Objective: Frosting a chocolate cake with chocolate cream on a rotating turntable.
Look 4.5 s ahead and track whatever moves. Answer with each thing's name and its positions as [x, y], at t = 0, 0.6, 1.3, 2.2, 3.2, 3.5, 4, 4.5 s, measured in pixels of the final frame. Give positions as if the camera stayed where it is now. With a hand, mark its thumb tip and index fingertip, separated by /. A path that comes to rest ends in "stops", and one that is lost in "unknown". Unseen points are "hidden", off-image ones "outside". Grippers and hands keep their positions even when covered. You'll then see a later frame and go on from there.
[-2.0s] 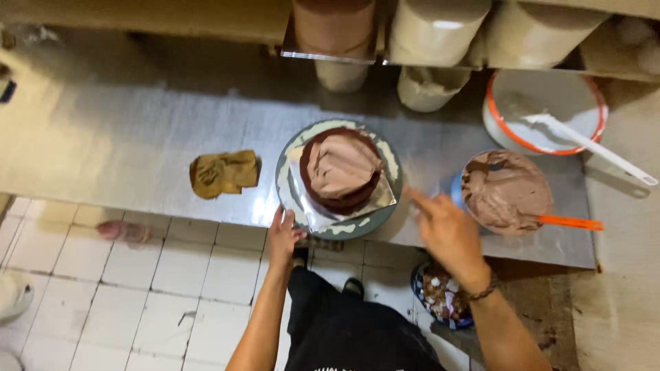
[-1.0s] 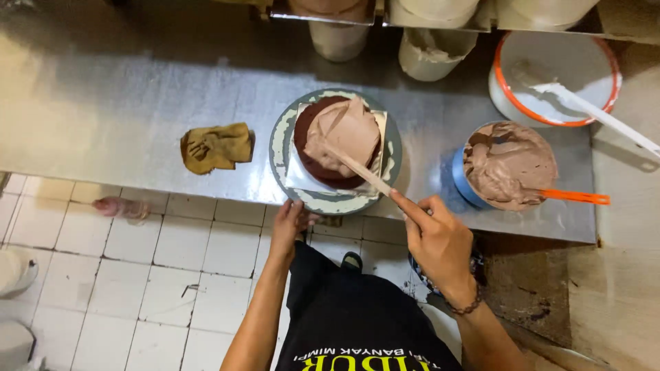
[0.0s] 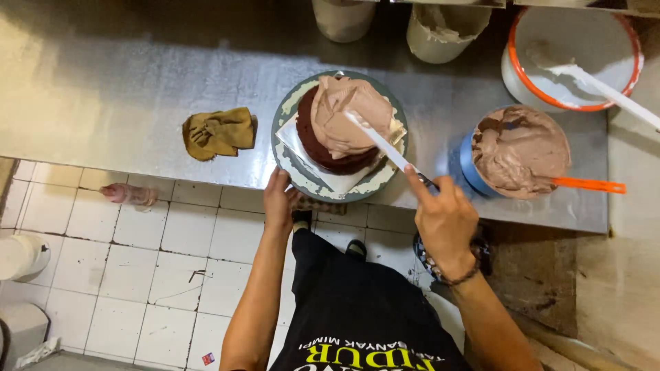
long serrated knife with black handle: [392, 153] [384, 170] [384, 161] [373, 170] [394, 155] [393, 159] [390, 166] [385, 173]
left hand: [282, 168]/[278, 165] [290, 175]/[286, 170] [281, 177]/[280, 169] [269, 170]/[268, 162] [285, 164]/[279, 157] [307, 186]/[295, 179] [283, 163]/[277, 154] [290, 178]/[283, 171]
right hand: [427, 193]/[407, 171] [423, 199]/[400, 185] [421, 200]/[400, 177] [413, 203]/[389, 185] [425, 194]/[407, 173] [426, 196]/[415, 182] [419, 206]/[406, 183] [426, 205]/[403, 190]

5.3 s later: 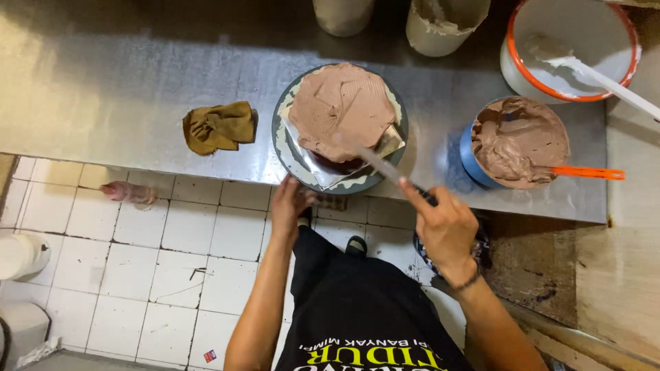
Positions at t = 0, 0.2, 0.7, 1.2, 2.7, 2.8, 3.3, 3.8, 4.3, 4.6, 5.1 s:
grey-green cake turntable: [340, 130] [339, 130] [337, 130] [339, 130] [339, 132] [337, 131] [337, 132] [336, 133] [336, 132] [334, 135] [331, 152]
chocolate cake on foil board: [341, 113] [341, 115] [337, 112] [338, 113] [337, 118] [336, 117] [338, 118] [334, 118] [337, 119] [336, 121] [333, 140]
long serrated knife with black handle: [387, 170] [392, 162] [396, 160] [396, 163] [381, 166] [382, 167] [380, 166] [376, 168] [370, 187] [396, 190] [490, 218]
left hand: [292, 179]/[289, 174] [284, 167]/[282, 161] [303, 178]/[314, 181] [300, 175]/[308, 180] [351, 201]/[352, 203] [356, 204]/[359, 203] [352, 205]/[353, 205] [375, 230]/[378, 224] [347, 211]/[339, 194] [320, 208]/[314, 187] [379, 257]/[391, 242]
right hand: [424, 200]/[403, 184] [421, 203]/[410, 181] [423, 206]/[412, 181] [420, 206]/[409, 180] [403, 207]/[395, 179] [402, 206]/[394, 178] [400, 208]/[392, 178] [395, 209]/[386, 179] [384, 220]/[377, 189] [409, 224]/[411, 198] [476, 263]/[484, 237]

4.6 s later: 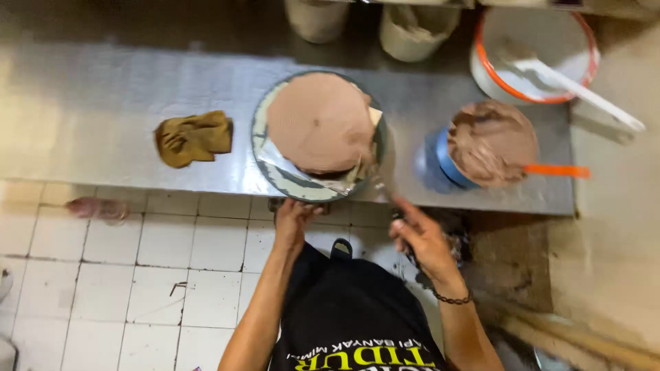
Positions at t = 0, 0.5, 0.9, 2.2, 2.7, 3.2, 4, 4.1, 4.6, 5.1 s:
grey-green cake turntable: [319, 137] [317, 154] [317, 154] [317, 154] [317, 154] [317, 154] [317, 154] [317, 154] [310, 133] [301, 133]
chocolate cake on foil board: [320, 124] [318, 142] [318, 142] [318, 142] [318, 142] [318, 142] [318, 142] [318, 142] [311, 121] [294, 127]
long serrated knife with black handle: [382, 190] [473, 214] [489, 258] [545, 305] [492, 219] [490, 216] [488, 211] [492, 204] [412, 99] [270, 98]
orange spatula: [553, 170] [553, 170] [553, 170] [528, 143] [531, 119] stops
left hand: [307, 211]/[301, 190] [368, 257]/[379, 241] [372, 265]/[384, 252] [534, 144]/[536, 128] [432, 213]/[440, 194] [419, 241]/[421, 223] [433, 240]/[432, 210] [416, 247]/[419, 222] [318, 206]/[324, 199] [300, 194]/[301, 177]
right hand: [396, 222]/[396, 197] [462, 258]/[468, 232] [496, 309]/[509, 295] [524, 357]/[525, 348] [480, 244]/[489, 222] [534, 271]/[539, 260] [510, 230]/[507, 223] [512, 222]/[508, 215] [449, 90]/[436, 83] [280, 83]/[267, 111]

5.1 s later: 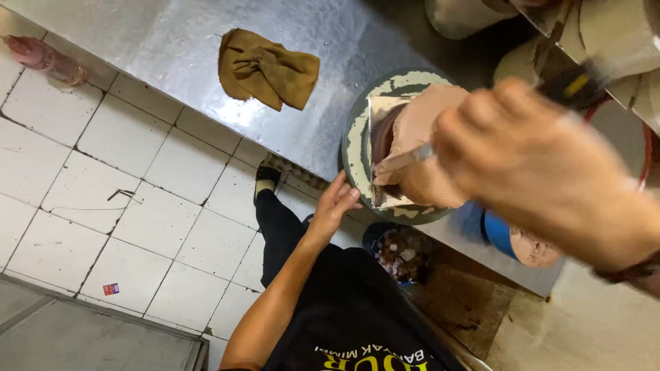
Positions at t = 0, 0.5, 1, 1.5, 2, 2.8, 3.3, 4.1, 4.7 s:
grey-green cake turntable: [412, 145] [413, 149] [414, 147] [418, 147] [418, 150] [383, 144] stops
chocolate cake on foil board: [425, 144] [428, 145] [427, 140] [430, 142] [440, 144] [404, 142] stops
long serrated knife with black handle: [474, 129] [468, 135] [459, 155] [465, 148] [490, 174] [505, 265] [530, 263] [571, 293] [506, 278]
left hand: [355, 193]/[354, 169] [355, 190]/[354, 167] [367, 204]/[372, 187] [363, 190]/[352, 177] [363, 196]/[368, 184] [326, 195]/[320, 174] [331, 198]/[328, 181] [328, 195]/[332, 182] [332, 196]/[334, 186]
right hand: [498, 120]/[466, 144] [472, 137]/[469, 121] [456, 165]/[466, 152] [458, 152]/[468, 138] [509, 160]/[492, 156] [516, 283]/[509, 272] [534, 284]/[539, 273] [573, 312]/[568, 295] [514, 300]/[511, 289]

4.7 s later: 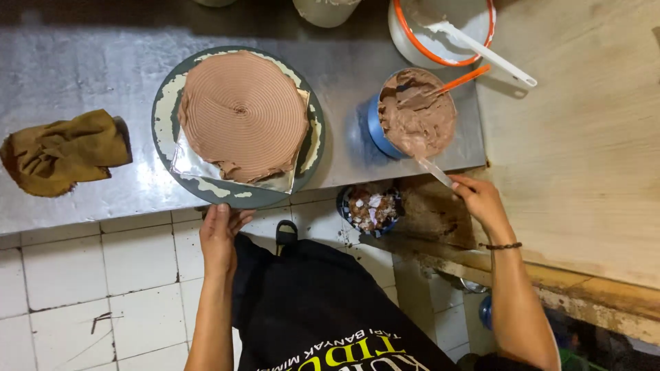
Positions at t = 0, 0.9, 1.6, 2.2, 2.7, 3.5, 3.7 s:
grey-green cake turntable: [238, 128] [264, 114] [254, 115] [262, 113] [250, 118] stops
chocolate cake on foil board: [243, 115] [268, 106] [253, 111] [259, 107] [249, 112] [253, 106] [250, 103]
long serrated knife with black handle: [438, 173] [197, 129] [179, 104] [211, 115] [184, 109] [190, 119] [186, 119]
left hand: [222, 205]/[225, 193] [242, 191]/[237, 173] [248, 195]/[246, 176] [246, 191]/[250, 174] [232, 191]/[243, 180] [239, 193]/[248, 173] [254, 196]/[259, 182]
right hand: [453, 189]/[449, 180] [187, 135]/[174, 117] [169, 104]/[157, 88] [219, 132]/[208, 110] [181, 113]/[171, 96] [189, 129]/[178, 120] [186, 127]/[149, 130]

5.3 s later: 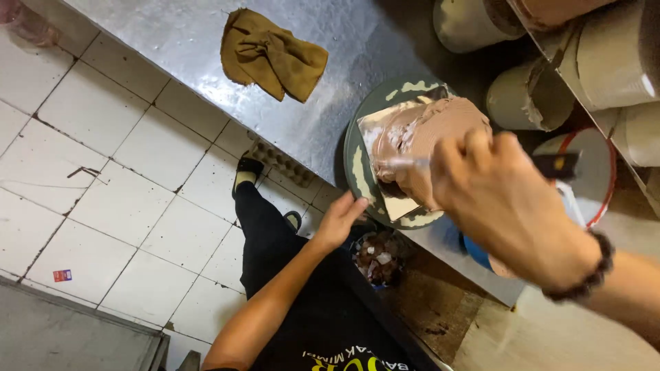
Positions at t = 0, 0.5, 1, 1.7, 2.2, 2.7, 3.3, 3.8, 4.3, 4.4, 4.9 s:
grey-green cake turntable: [415, 153] [409, 152] [393, 158] [386, 161] [397, 162] [407, 160] [409, 168] [407, 162] [394, 161] [385, 160] [372, 153]
chocolate cake on foil board: [431, 149] [432, 147] [402, 152] [390, 150] [412, 160] [427, 162] [426, 167] [426, 161] [410, 159] [397, 159] [375, 143]
long serrated knife with black handle: [474, 164] hidden hidden [482, 292] [534, 285] [482, 187] [466, 202] [459, 200] [550, 259] [556, 289] [494, 282]
left hand: [364, 201]/[372, 195] [338, 173]/[340, 164] [311, 175]/[317, 180] [327, 192]/[324, 176] [340, 207]/[329, 189] [361, 218]/[364, 204] [356, 212]/[362, 201] [350, 196]/[353, 179] [323, 195]/[324, 182] [317, 197]/[319, 186] [319, 197]/[315, 176]

